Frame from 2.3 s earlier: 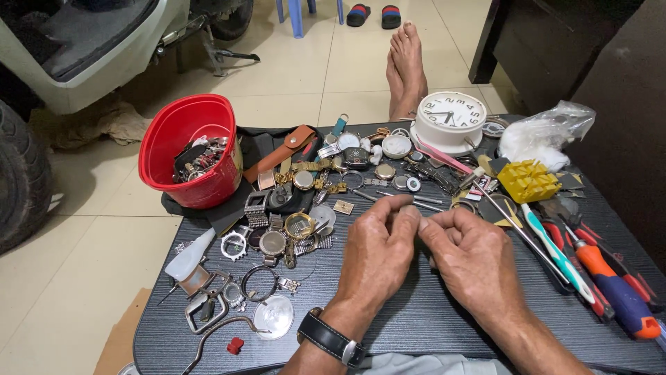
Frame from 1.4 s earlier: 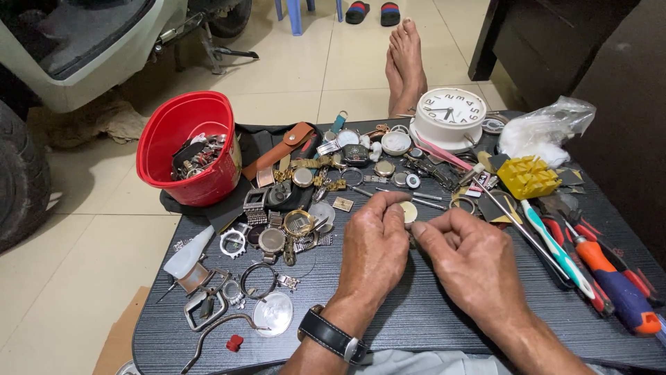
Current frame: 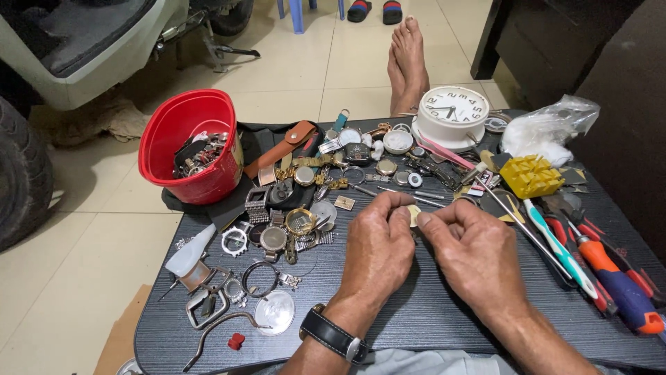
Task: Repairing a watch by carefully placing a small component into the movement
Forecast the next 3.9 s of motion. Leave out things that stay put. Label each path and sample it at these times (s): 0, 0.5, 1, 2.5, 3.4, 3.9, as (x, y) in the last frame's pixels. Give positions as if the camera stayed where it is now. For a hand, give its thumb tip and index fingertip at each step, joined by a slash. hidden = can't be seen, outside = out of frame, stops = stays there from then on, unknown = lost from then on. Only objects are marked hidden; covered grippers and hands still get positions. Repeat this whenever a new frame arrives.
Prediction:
right hand: (427, 223)/(432, 236) (420, 237)/(425, 251) (426, 229)/(431, 242) stops

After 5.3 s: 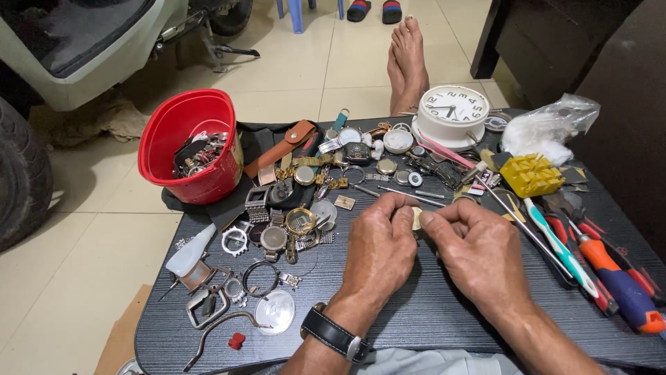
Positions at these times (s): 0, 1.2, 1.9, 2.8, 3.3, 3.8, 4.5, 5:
small round cream watch dial: (416, 218) (414, 213) (400, 199) (406, 208) (420, 210) (411, 210) stops
left hand: (407, 213)/(416, 211) (406, 212)/(413, 206) (396, 204)/(399, 191) (397, 203)/(398, 193) (413, 210)/(416, 211) (402, 207)/(404, 203) (401, 210)/(409, 200) (398, 208)/(408, 199)

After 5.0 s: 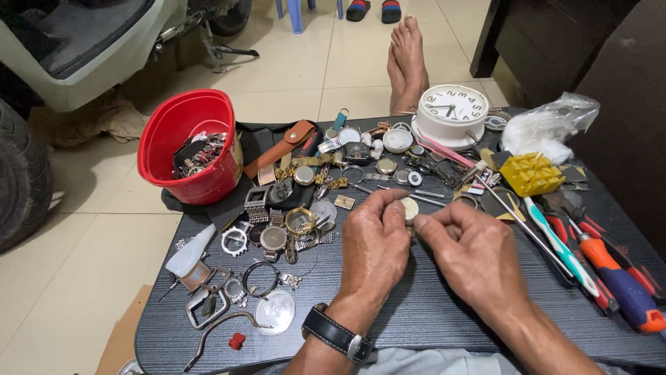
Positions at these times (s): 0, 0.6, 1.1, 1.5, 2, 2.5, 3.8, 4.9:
left hand: (398, 208)/(408, 198) (405, 208)/(408, 202) (411, 214)/(416, 204) (408, 215)/(412, 201) (408, 215)/(414, 201) (411, 216)/(414, 203) (403, 211)/(409, 203) (400, 214)/(408, 202)
right hand: (422, 226)/(427, 239) (442, 211)/(440, 224) (432, 221)/(431, 231) (431, 222)/(432, 230) (427, 224)/(429, 238) (427, 218)/(432, 229) (432, 220)/(437, 233) (427, 226)/(432, 240)

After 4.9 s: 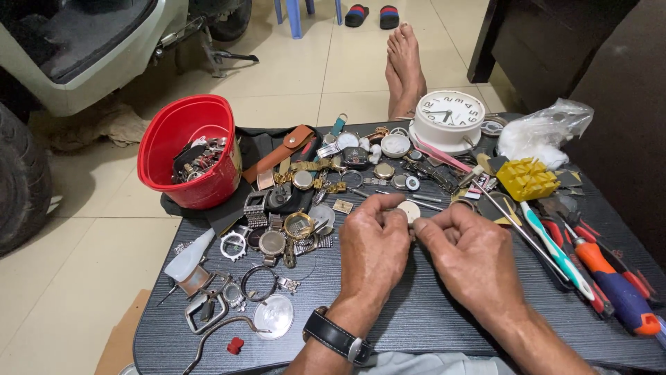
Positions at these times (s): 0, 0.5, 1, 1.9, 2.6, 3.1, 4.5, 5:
right hand: (423, 229)/(427, 242) (421, 231)/(426, 243) (421, 228)/(424, 241) (421, 224)/(428, 237) (416, 227)/(415, 237) (416, 231)/(418, 240) (425, 226)/(428, 239) (423, 221)/(424, 235)

